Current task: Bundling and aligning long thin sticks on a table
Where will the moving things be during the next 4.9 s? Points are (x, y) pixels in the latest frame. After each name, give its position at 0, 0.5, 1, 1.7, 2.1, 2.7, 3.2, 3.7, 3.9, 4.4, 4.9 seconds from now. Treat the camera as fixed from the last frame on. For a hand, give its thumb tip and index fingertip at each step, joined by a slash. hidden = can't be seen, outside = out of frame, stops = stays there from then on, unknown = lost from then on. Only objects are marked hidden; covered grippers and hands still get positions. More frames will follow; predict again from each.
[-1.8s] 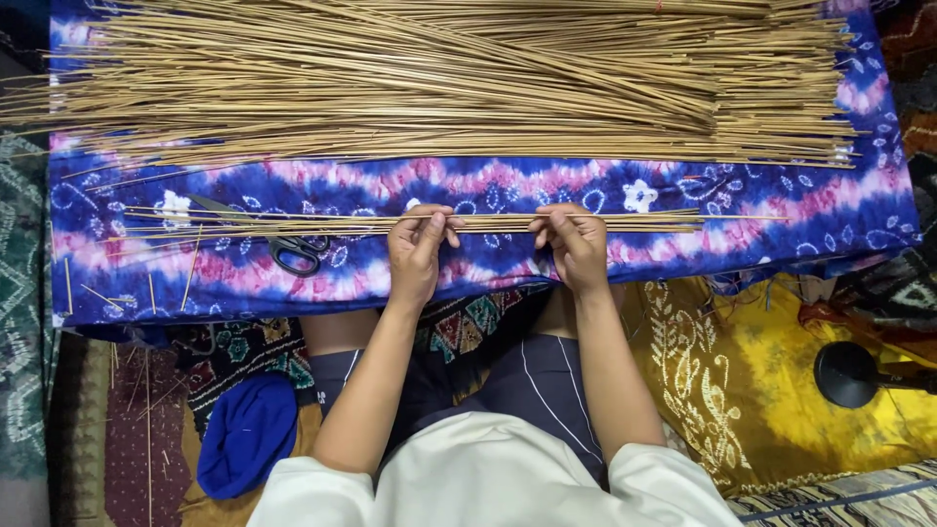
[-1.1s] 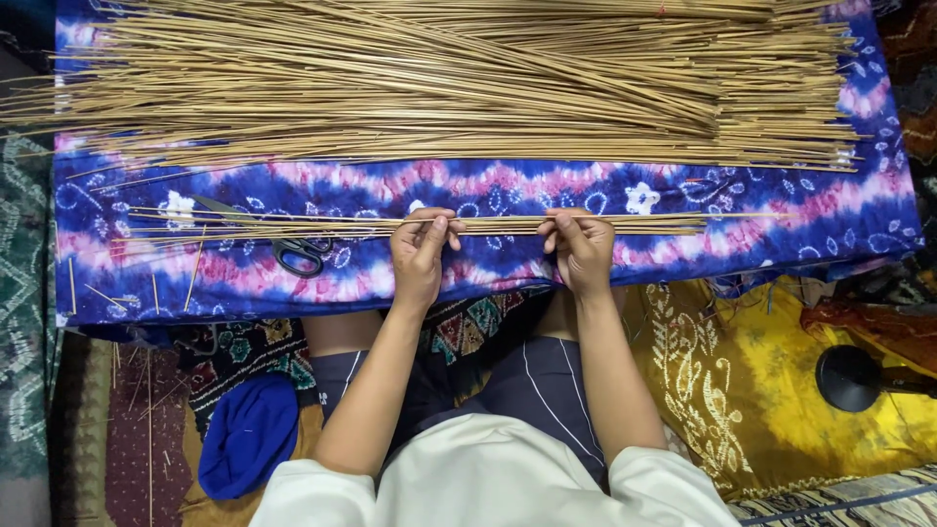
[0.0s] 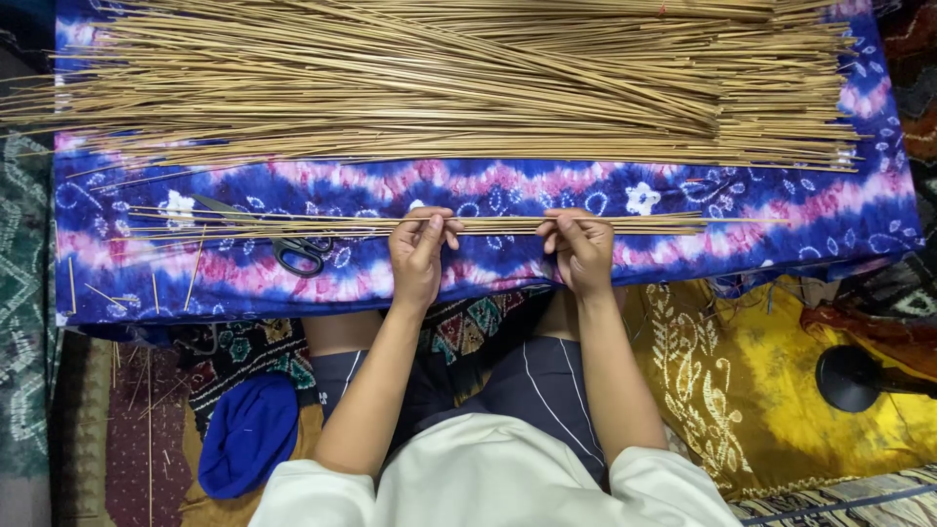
right hand: (564, 216)/(548, 212) (580, 208)/(570, 206) (567, 213)/(556, 211) (538, 230)/(538, 227) (539, 238)/(558, 241) (540, 240)/(556, 242) (538, 239)/(549, 242) stops

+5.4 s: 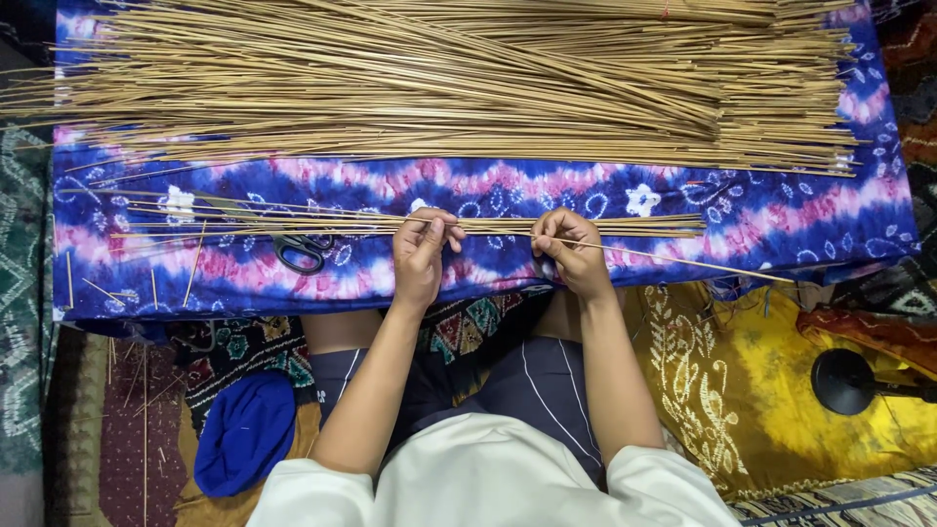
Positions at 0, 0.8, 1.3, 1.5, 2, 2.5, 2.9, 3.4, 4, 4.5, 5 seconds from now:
long thin tan stick: (438, 222) (440, 222) (426, 219) (425, 219) (424, 217) (422, 217) (423, 218) (423, 218) (412, 215) (391, 224) (370, 223)
left hand: (439, 217)/(454, 221) (440, 217)/(455, 221) (429, 217)/(442, 219) (429, 216)/(441, 220) (425, 214)/(437, 218) (422, 213)/(435, 217) (422, 212)/(437, 217) (419, 212)/(435, 216) (424, 211)/(434, 213) (460, 222)/(465, 221) (452, 219)/(462, 217)
right hand: (536, 238)/(551, 241) (541, 237)/(558, 240) (541, 235)/(555, 239) (540, 234)/(562, 241) (544, 230)/(566, 236) (538, 234)/(554, 239) (542, 232)/(559, 241) (539, 234)/(559, 242) (569, 215)/(556, 216) (557, 220)/(543, 218) (581, 211)/(564, 208)

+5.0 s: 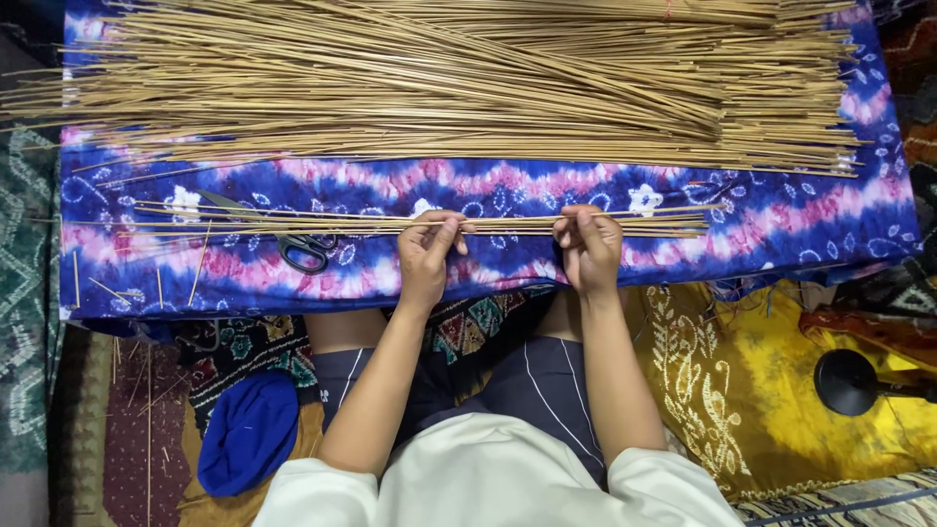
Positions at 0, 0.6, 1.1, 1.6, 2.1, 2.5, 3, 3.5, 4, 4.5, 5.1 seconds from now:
long thin tan stick: (373, 222) (376, 220) (374, 220) (393, 219) (382, 222) (380, 221) (383, 221) (385, 228) (388, 223) (388, 229) (394, 233)

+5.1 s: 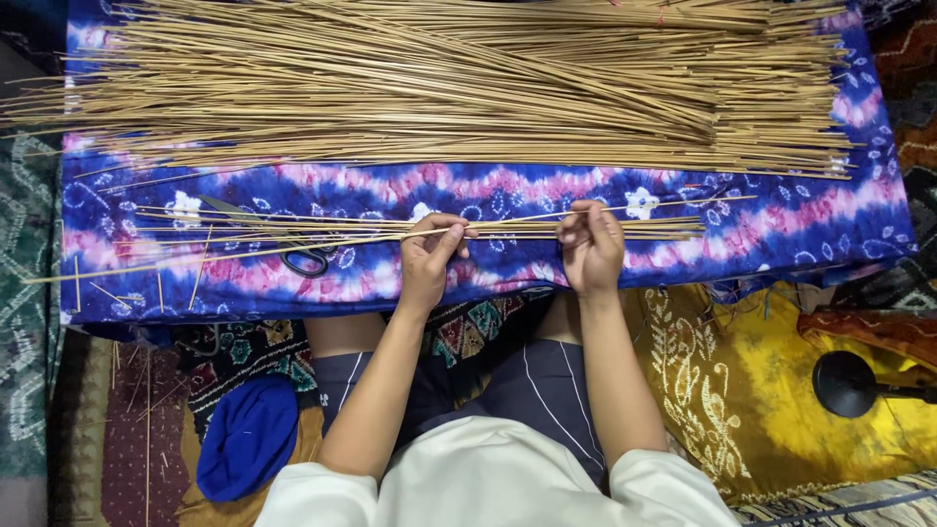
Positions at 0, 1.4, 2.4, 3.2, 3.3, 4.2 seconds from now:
right hand: (597, 208)/(577, 204) (574, 218)/(556, 216) (573, 214)/(557, 214) (573, 215)/(554, 214) (589, 209)/(567, 207) (600, 209)/(578, 206)

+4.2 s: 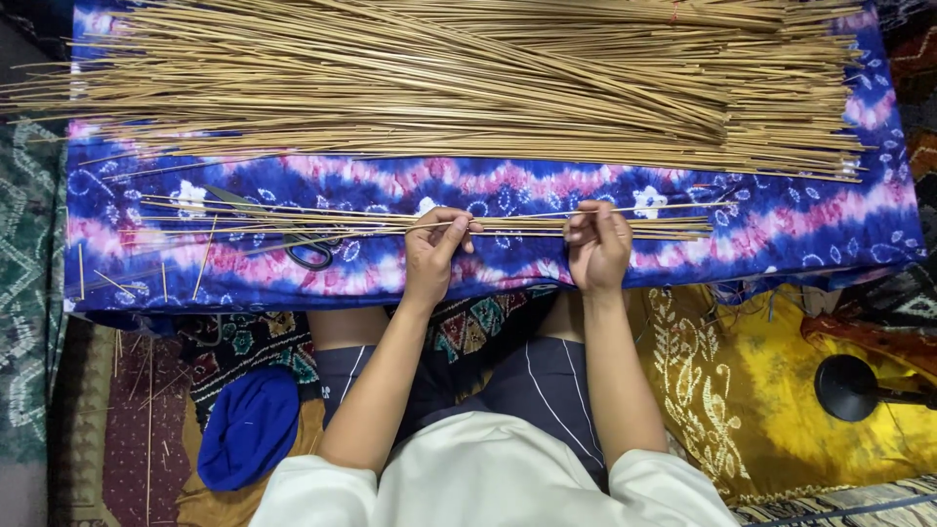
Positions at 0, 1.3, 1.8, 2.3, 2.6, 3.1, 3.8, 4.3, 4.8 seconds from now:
right hand: (606, 207)/(583, 204) (588, 211)/(573, 210) (603, 208)/(583, 205) (610, 205)/(591, 202) (601, 207)/(581, 204) (611, 204)/(588, 202) (585, 212)/(569, 210) (579, 218)/(567, 211) (571, 231)/(568, 210)

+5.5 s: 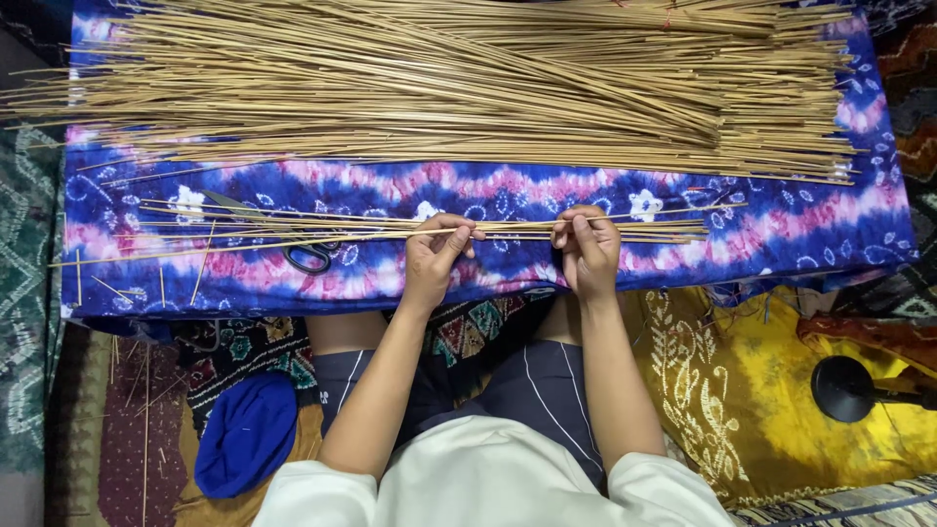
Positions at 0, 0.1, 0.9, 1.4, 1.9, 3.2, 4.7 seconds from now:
left hand: (468, 227)/(475, 225) (467, 226)/(473, 224) (443, 219)/(459, 217) (447, 219)/(460, 218) (468, 231)/(474, 227) (458, 224)/(466, 221) (454, 223)/(464, 220)
right hand: (577, 219)/(568, 215) (582, 217)/(570, 216) (594, 210)/(576, 210) (583, 214)/(566, 214) (571, 219)/(558, 217) (579, 215)/(561, 212) (591, 213)/(570, 213)

